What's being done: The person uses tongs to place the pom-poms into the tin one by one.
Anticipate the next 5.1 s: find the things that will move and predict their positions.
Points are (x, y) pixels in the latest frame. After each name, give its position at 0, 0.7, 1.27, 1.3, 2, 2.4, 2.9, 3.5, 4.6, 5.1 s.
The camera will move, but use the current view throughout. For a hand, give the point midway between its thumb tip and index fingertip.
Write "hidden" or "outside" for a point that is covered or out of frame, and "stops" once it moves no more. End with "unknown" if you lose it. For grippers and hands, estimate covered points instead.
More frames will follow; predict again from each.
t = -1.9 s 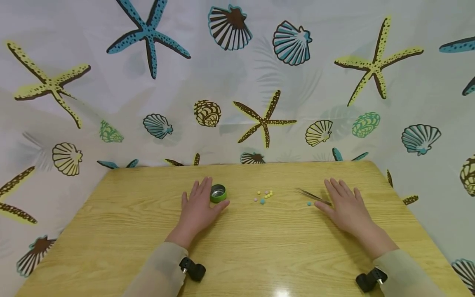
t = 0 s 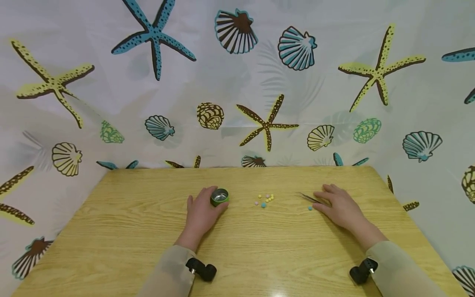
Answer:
small green tin: (220, 197) (225, 199) (228, 200) (228, 200) stops
metal tweezers: (313, 200) (312, 198) (313, 197) (313, 197) (315, 196) (315, 198) (322, 199) (329, 204) (330, 207) (329, 208)
right hand: (294, 194) (291, 194) (290, 193) (290, 193) (292, 190) (292, 194) (297, 193) (300, 197) (303, 201) (303, 202)

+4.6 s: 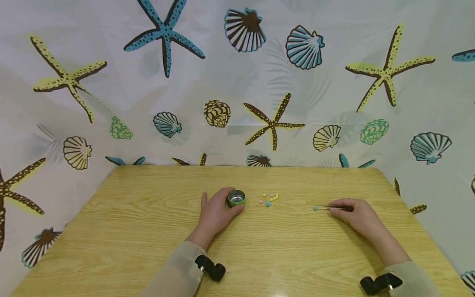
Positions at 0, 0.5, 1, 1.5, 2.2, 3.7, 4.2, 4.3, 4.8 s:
metal tweezers: (335, 208) (334, 208) (334, 208) (334, 208) (336, 205) (282, 190) (263, 190) (260, 190) (259, 192)
small blue pom-pom: (315, 209) (315, 209) (314, 209) (315, 209) (316, 203) (262, 191) (244, 192) (242, 192) hidden
right hand: (307, 201) (307, 202) (307, 202) (308, 202) (308, 198) (260, 188) (244, 188) stops

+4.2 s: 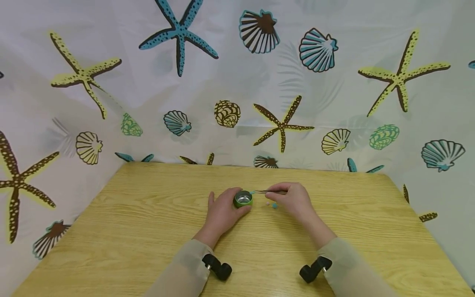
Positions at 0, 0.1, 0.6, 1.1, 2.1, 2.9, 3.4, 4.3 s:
metal tweezers: (270, 191) (268, 192) (266, 193) (280, 190) (303, 193) (301, 196) stops
right hand: (251, 188) (249, 189) (248, 189) (259, 187) (279, 188) (279, 191) (280, 193) (282, 194)

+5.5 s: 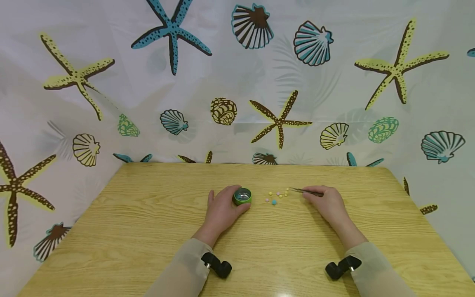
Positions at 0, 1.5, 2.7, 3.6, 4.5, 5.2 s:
metal tweezers: (307, 191) (304, 187) (269, 189) (268, 190) (289, 188) (304, 190)
yellow pom-pom: (288, 189) (284, 183) (250, 187) hidden hidden hidden
right hand: (284, 187) (281, 183) (250, 185) (248, 186) (268, 183) (281, 184)

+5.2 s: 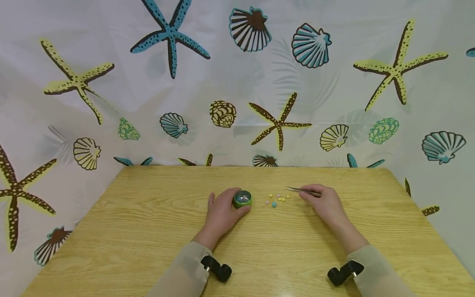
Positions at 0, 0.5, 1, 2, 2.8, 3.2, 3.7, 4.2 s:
metal tweezers: (304, 191) (308, 194) (307, 196) (307, 197) (307, 196) (306, 194) (296, 190) (279, 189)
yellow pom-pom: (287, 197) (287, 197) (287, 197) (288, 196) (288, 195) (285, 192) (275, 188) (258, 188)
right hand: (281, 186) (284, 189) (284, 191) (285, 192) (285, 192) (283, 189) (274, 186) (260, 185)

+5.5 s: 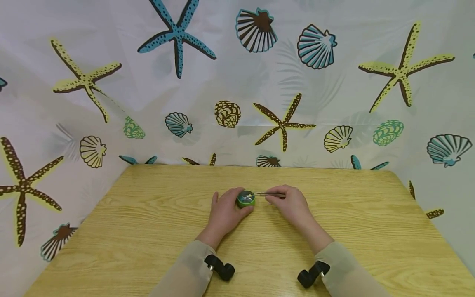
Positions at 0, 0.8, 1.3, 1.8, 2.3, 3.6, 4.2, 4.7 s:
metal tweezers: (268, 194) (274, 190) (284, 191) (295, 195) (298, 200) (297, 203) (297, 203) (297, 199)
right hand: (251, 190) (255, 187) (264, 187) (274, 191) (275, 195) (275, 199) (275, 199) (276, 194)

